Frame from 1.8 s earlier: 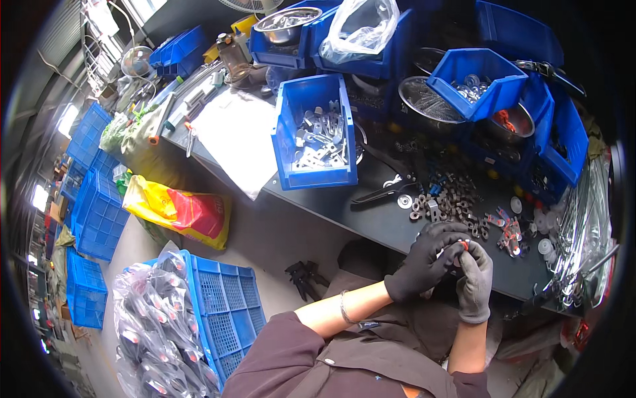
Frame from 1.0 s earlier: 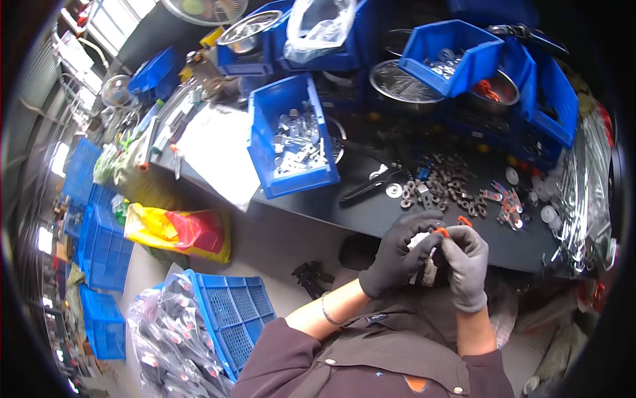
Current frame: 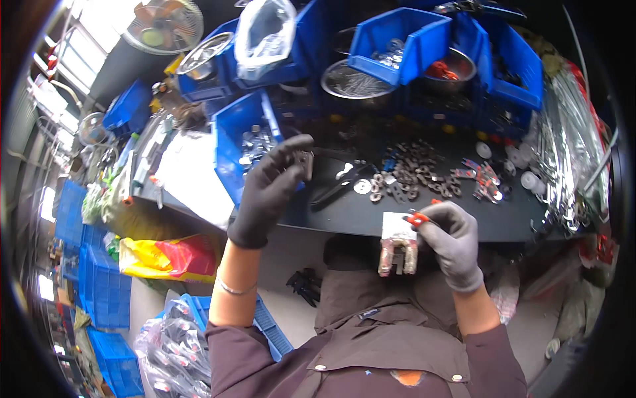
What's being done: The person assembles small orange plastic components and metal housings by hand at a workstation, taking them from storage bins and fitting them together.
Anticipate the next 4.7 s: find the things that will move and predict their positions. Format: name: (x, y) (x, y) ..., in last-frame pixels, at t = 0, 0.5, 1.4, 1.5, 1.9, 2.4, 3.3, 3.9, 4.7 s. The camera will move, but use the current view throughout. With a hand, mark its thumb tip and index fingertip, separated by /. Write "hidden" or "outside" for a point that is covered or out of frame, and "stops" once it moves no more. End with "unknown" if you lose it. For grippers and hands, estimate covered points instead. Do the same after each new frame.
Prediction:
orange plastic latch: (417, 219) (409, 219) (415, 239) (417, 239) (419, 242) (426, 229) (484, 172) hidden hidden
silver metal housing: (306, 165) (386, 211) (405, 234) (407, 233) (406, 238) (418, 222) (475, 166) hidden hidden
orange plastic latch: (436, 202) (436, 202) (436, 202) (436, 202) (436, 202) (436, 202) (436, 202) (429, 208) (417, 217)
dark perforated metal plate: hidden (399, 191) (399, 191) (399, 191) (399, 191) (399, 191) (395, 196) (393, 206) (412, 211)
left hand: (303, 170)/(307, 143) (383, 217)/(382, 196) (403, 241)/(408, 229) (404, 241)/(408, 228) (406, 245)/(410, 234) (406, 209)/(426, 211) (384, 199)/(396, 186) (396, 205)/(400, 184) (404, 215)/(405, 208)
right hand: (422, 223)/(419, 217) (415, 224)/(413, 218) (420, 244)/(418, 242) (421, 244)/(420, 243) (430, 246)/(430, 248) (435, 234)/(435, 242) (487, 182)/(487, 184) (435, 209)/(433, 196) (421, 224)/(422, 213)

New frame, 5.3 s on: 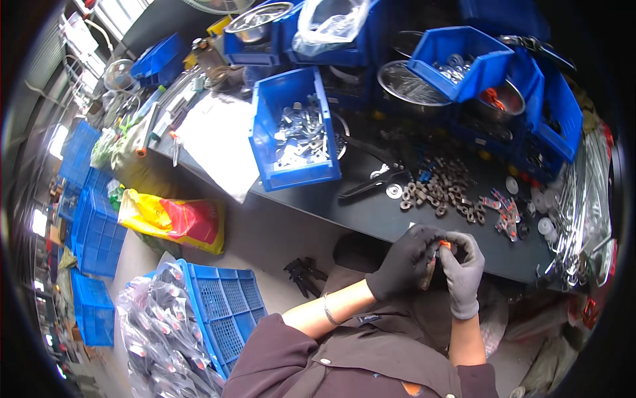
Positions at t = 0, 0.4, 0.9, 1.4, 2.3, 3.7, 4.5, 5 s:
orange plastic latch: (444, 244) (438, 247) (437, 250) (462, 247) (456, 248) (444, 232) (454, 252) (450, 259)
dark perforated metal plate: (440, 236) (441, 242) (442, 250) hidden hidden hidden hidden hidden
silver metal housing: hidden hidden hidden hidden hidden (413, 194) (434, 240) (436, 249)
left hand: (435, 247)/(442, 233) (432, 254)/(440, 235) (425, 252)/(437, 240) (306, 107)/(306, 97) (319, 102)/(309, 100) (410, 200)/(425, 186) (430, 245)/(435, 235) (432, 248)/(437, 244)
right hand: (444, 250)/(447, 240) (439, 252)/(439, 240) (436, 255)/(437, 244) (465, 250)/(466, 246) (463, 252)/(463, 249) (453, 238)/(452, 231) (461, 255)/(461, 250) (453, 267)/(460, 249)

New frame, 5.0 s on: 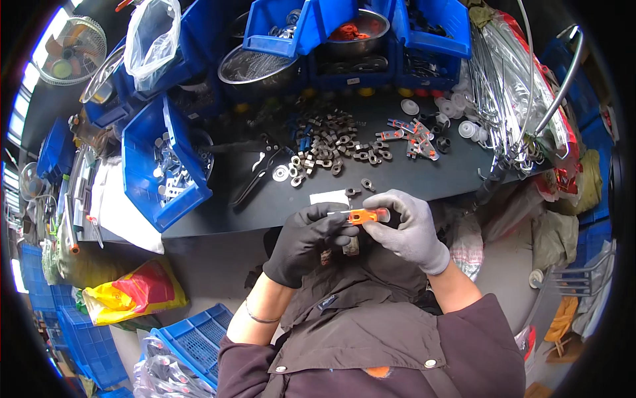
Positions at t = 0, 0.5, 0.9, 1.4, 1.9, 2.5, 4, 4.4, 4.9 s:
orange plastic latch: (364, 216) (372, 227) (377, 224) (375, 208) (423, 148) hidden hidden hidden hidden
silver metal housing: (343, 214) (351, 222) (358, 219) (364, 206) (418, 146) hidden hidden hidden hidden
handful of metal housings and plates: hidden hidden hidden hidden hidden hidden hidden (158, 114) (202, 110)
left hand: (338, 215)/(345, 207) (347, 225)/(357, 219) (353, 223)/(365, 216) (369, 209)/(371, 196) (279, 211)/(260, 186) (187, 136)/(175, 138) (193, 150)/(190, 142) (170, 125)/(162, 120) (228, 118)/(218, 110)
right hand: (370, 223)/(369, 202) (378, 234)/(373, 218) (381, 235)/(377, 209) (384, 213)/(382, 215) (425, 157)/(424, 142) (410, 127)/(411, 108) (415, 125)/(417, 115) (413, 125)/(415, 116) (410, 124)/(415, 112)

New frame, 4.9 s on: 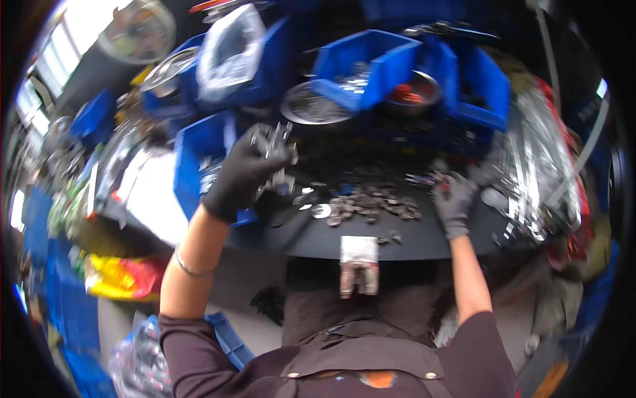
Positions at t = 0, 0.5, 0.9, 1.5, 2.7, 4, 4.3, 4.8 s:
handful of metal housings and plates: (275, 144) (366, 216) stops
orange plastic latch: hidden hidden hidden hidden hidden (378, 255) (385, 262) (406, 248)
dark perforated metal plate: hidden hidden (325, 243) (337, 229) (345, 232) (371, 252) (382, 258) hidden
left hand: (294, 156)/(284, 145) (367, 233)/(363, 207) (337, 244)/(322, 216) (325, 253)/(329, 239) (340, 238)/(345, 229) (374, 257)/(375, 245) (377, 267)/(383, 254) (359, 218)/(356, 200)
right hand: (441, 188)/(448, 177) (421, 108)/(423, 103) (389, 100)/(393, 97) (398, 89)/(403, 85) (428, 200)/(428, 192) (390, 268)/(391, 257) (389, 270)/(391, 260) (411, 254)/(412, 249)

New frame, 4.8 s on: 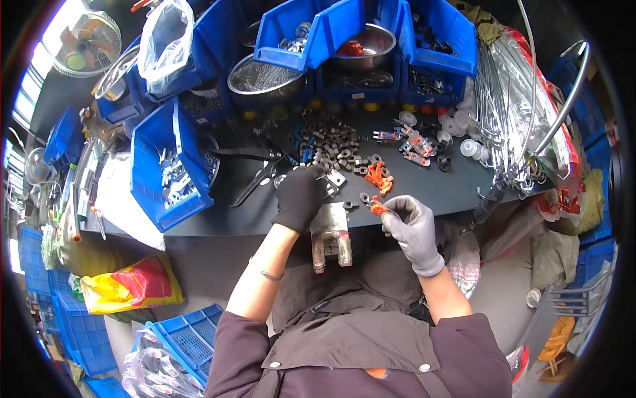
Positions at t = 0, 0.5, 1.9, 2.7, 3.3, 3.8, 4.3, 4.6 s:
orange plastic latch: (379, 208) (361, 202) (371, 231) hidden hidden hidden hidden hidden
silver metal housing: (324, 177) (325, 183) (359, 223) hidden hidden hidden hidden hidden
orange plastic latch: (375, 199) (375, 199) (375, 199) (375, 199) (376, 201) (365, 202) (355, 212) (356, 225)
dark perforated metal plate: hidden hidden hidden hidden hidden (326, 192) (344, 204) (355, 221)
left hand: (326, 183)/(321, 164) (322, 186)/(322, 171) (363, 230)/(363, 218) (311, 187)/(316, 177) (315, 195)/(315, 185) (340, 198)/(339, 187) (344, 211)/(346, 205) (354, 229)/(353, 221)
right hand: (385, 214)/(386, 208) (368, 206)/(368, 201) (381, 237)/(379, 236) (442, 143)/(443, 148) (378, 204)/(377, 193) (377, 200)/(381, 196) (360, 219)/(366, 209) (365, 230)/(363, 216)

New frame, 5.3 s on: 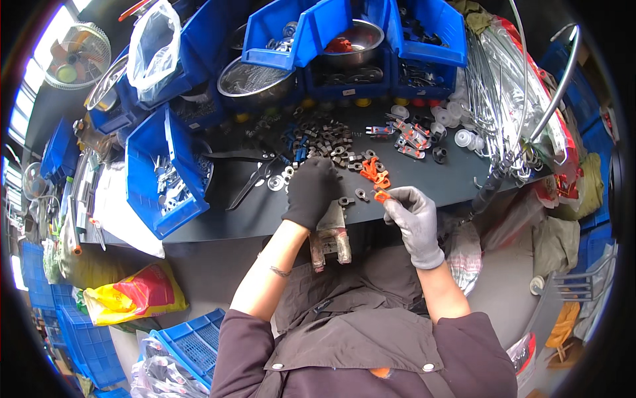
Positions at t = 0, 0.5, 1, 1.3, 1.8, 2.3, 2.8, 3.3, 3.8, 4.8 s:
orange plastic latch: (383, 197) (357, 195) (369, 217) (375, 220) (370, 223) (372, 235) (374, 237) (377, 244) (366, 243) hidden
silver metal housing: hidden (329, 190) (342, 213) (350, 217) (353, 219) (352, 230) (355, 236) (356, 242) (358, 241) hidden
left hand: (335, 177)/(327, 160) (325, 195)/(324, 182) (336, 219)/(337, 206) (345, 223)/(347, 212) (347, 220)/(352, 218) (349, 230)/(355, 227) (350, 237)/(358, 227) (356, 244)/(363, 238) (357, 249)/(360, 236) (298, 190)/(296, 183)
right hand: (387, 200)/(388, 196) (363, 198)/(360, 192) (377, 219)/(373, 216) (380, 224)/(377, 219) (376, 230)/(371, 210) (372, 242)/(366, 226) (372, 245)/(365, 229) (374, 256)/(367, 236) (371, 239)/(366, 220) (404, 161)/(404, 153)

